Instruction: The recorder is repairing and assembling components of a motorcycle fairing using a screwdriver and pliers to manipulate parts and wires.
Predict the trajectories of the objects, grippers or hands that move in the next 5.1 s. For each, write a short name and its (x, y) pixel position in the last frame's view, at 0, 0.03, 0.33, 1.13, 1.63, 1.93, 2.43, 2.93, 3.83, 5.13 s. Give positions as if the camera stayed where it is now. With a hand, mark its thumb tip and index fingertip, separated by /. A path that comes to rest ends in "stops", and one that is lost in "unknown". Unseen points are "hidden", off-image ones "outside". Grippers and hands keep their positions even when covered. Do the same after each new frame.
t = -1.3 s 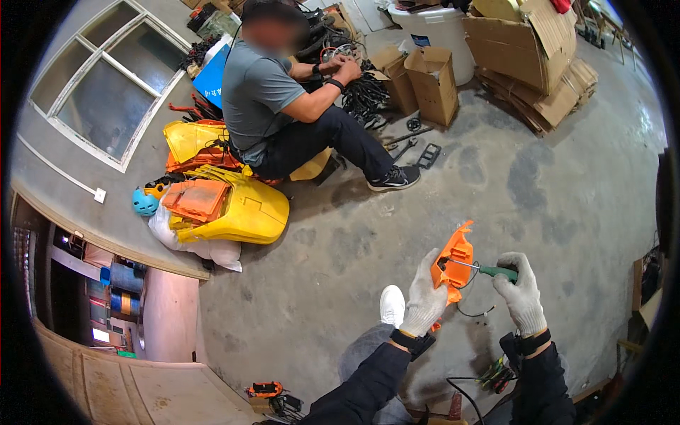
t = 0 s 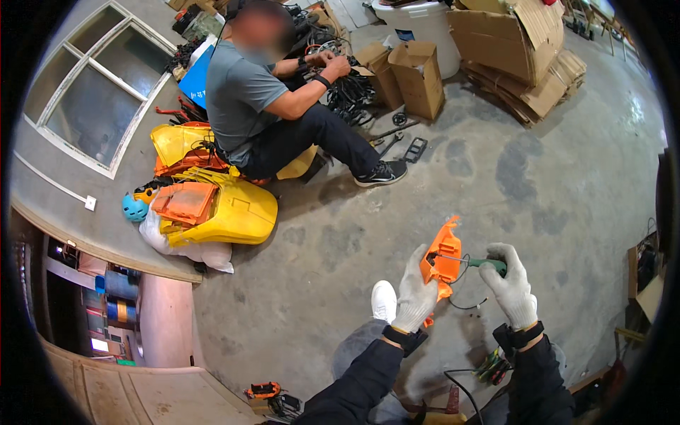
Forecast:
orange plastic fairing piece with wire: (443, 261) (443, 261) (444, 262) (443, 261) (439, 261) (438, 261) (438, 262) (441, 261) (468, 274) (461, 278)
green-handled screwdriver: (475, 262) (475, 262) (476, 264) (477, 261) (472, 262) (470, 265) (470, 265) (491, 252) (490, 264) (480, 264)
left hand: (428, 278)/(422, 246) (427, 278)/(422, 246) (432, 276)/(422, 247) (431, 270)/(423, 245) (426, 267)/(416, 244) (427, 268)/(417, 246) (426, 266)/(417, 244) (427, 267)/(418, 245) (460, 291)/(457, 258) (462, 292)/(458, 260)
right hand: (494, 261)/(491, 254) (494, 261)/(491, 255) (494, 260)/(491, 254) (491, 266)/(496, 248) (486, 267)/(488, 253) (484, 268)/(484, 257) (485, 267)/(484, 261) (504, 251)/(497, 249) (471, 271)/(473, 270) (468, 276)/(476, 269)

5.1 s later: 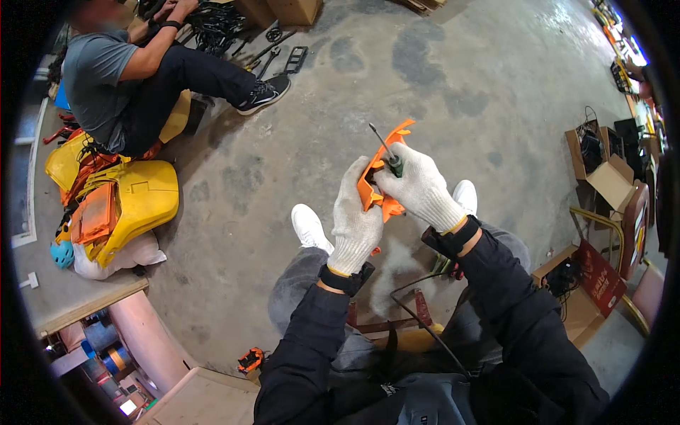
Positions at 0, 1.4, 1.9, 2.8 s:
orange plastic fairing piece with wire: (373, 181) (384, 182) (384, 184) (354, 180)
green-handled screwdriver: (391, 158) (402, 160) (401, 160) (424, 142)
left hand: (380, 196)/(363, 160) (383, 199)/(370, 160) (383, 199)/(371, 161) (333, 180)/(324, 166)
right hand: (380, 176)/(388, 165) (387, 175)/(392, 175) (389, 175)/(392, 171) (415, 156)/(420, 162)

